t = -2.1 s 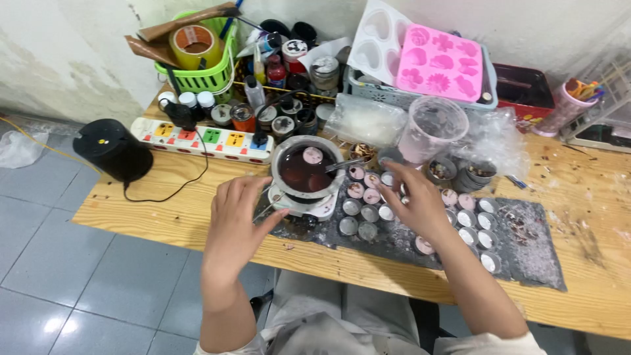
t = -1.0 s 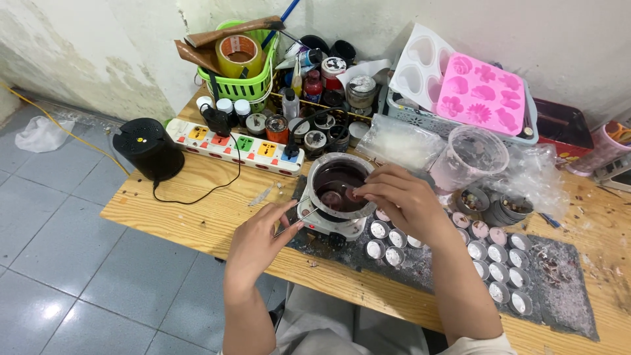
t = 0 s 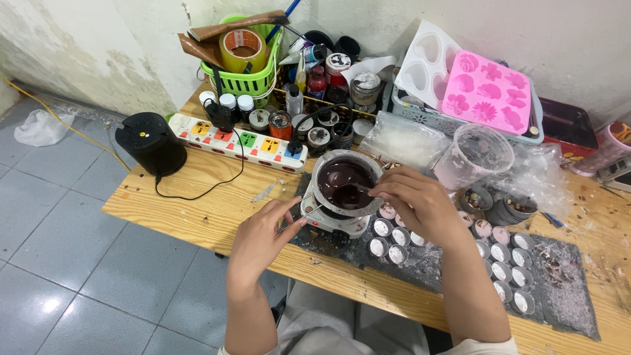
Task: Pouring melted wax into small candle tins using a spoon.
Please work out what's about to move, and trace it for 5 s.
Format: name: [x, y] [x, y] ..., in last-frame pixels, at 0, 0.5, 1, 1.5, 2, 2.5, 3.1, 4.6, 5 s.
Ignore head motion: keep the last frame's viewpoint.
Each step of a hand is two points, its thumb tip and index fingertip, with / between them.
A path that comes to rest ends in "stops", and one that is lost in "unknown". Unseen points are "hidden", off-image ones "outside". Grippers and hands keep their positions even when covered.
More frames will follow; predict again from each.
metal spoon: [361, 189] [356, 185] [357, 181] [370, 181] [369, 187] [363, 190] [365, 185] [373, 180] [368, 189]
right hand: [380, 197]/[374, 190] [372, 193]/[368, 189] [369, 188]/[366, 180] [378, 187]/[379, 180] [379, 190]/[381, 185] [375, 194]/[370, 189] [374, 192]/[372, 188] [382, 181]/[382, 176] [383, 190]/[381, 186]

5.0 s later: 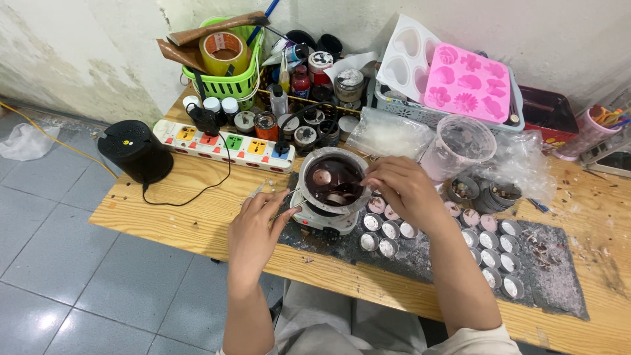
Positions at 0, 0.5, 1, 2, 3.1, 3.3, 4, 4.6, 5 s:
metal spoon: [354, 184] [350, 183] [340, 179] [348, 174] [356, 173] [349, 185] [353, 185] [348, 182] [359, 169]
right hand: [368, 184]/[366, 181] [362, 183]/[360, 181] [353, 186]/[347, 180] [361, 181]/[355, 174] [365, 178]/[364, 173] [361, 184]/[356, 182] [365, 184]/[362, 182] [363, 184]/[359, 182] [374, 173]/[373, 168]

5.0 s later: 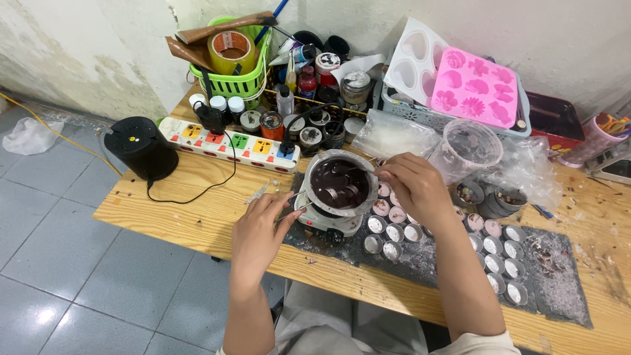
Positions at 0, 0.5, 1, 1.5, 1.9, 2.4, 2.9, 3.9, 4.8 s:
right hand: [381, 175]/[379, 171] [395, 152]/[380, 160] [380, 166]/[375, 164] [401, 152]/[387, 158] [407, 151]/[393, 161] [401, 156]/[389, 166] [406, 156]/[394, 168] [385, 156]/[375, 167] [395, 151]/[383, 165]

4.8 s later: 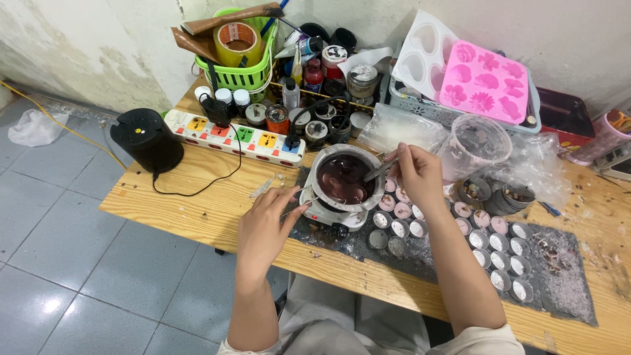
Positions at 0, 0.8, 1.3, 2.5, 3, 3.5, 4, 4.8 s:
metal spoon: [378, 172] [373, 166] [374, 166] [370, 167] [369, 155] [379, 166] [376, 169] [379, 176]
right hand: [401, 146]/[388, 160] [404, 150]/[393, 159] [391, 159]/[385, 163] [398, 146]/[382, 157] [401, 153]/[393, 154] [413, 143]/[400, 154] [407, 145]/[393, 158] [403, 146]/[390, 162]

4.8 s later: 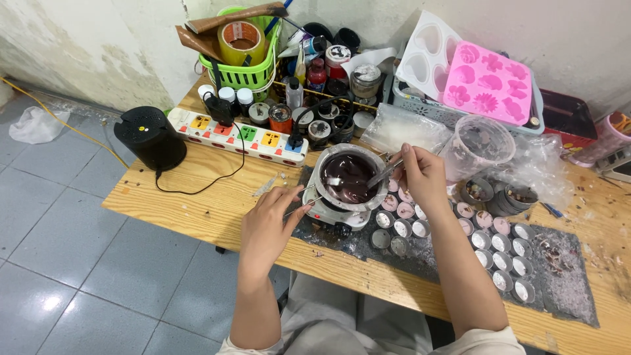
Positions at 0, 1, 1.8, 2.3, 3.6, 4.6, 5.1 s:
metal spoon: [382, 176] [372, 170] [375, 163] [375, 166] [366, 177] [382, 168] [378, 165]
right hand: [405, 146]/[392, 162] [393, 151]/[383, 160] [402, 155]/[396, 159] [393, 161]/[388, 165] [373, 183]/[378, 184] [391, 167]/[391, 170] [405, 143]/[392, 153]

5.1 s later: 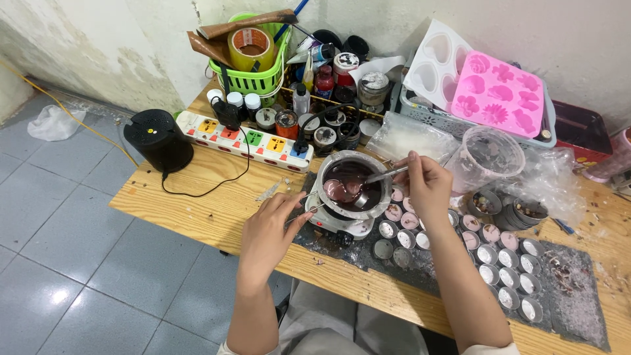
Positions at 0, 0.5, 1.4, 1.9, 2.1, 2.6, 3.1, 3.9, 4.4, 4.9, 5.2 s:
metal spoon: [384, 176] [383, 175] [378, 177] [382, 173] [373, 184] [382, 175] [379, 171] [381, 170] [386, 172] [383, 177] [381, 180]
right hand: [411, 155]/[398, 164] [405, 161]/[400, 170] [392, 174]/[392, 172] [401, 174]/[394, 170] [388, 182]/[387, 178] [411, 160]/[398, 164] [394, 175]/[390, 169] [403, 160]/[396, 163] [413, 153]/[402, 162] [397, 166]/[392, 172] [404, 158]/[391, 169]

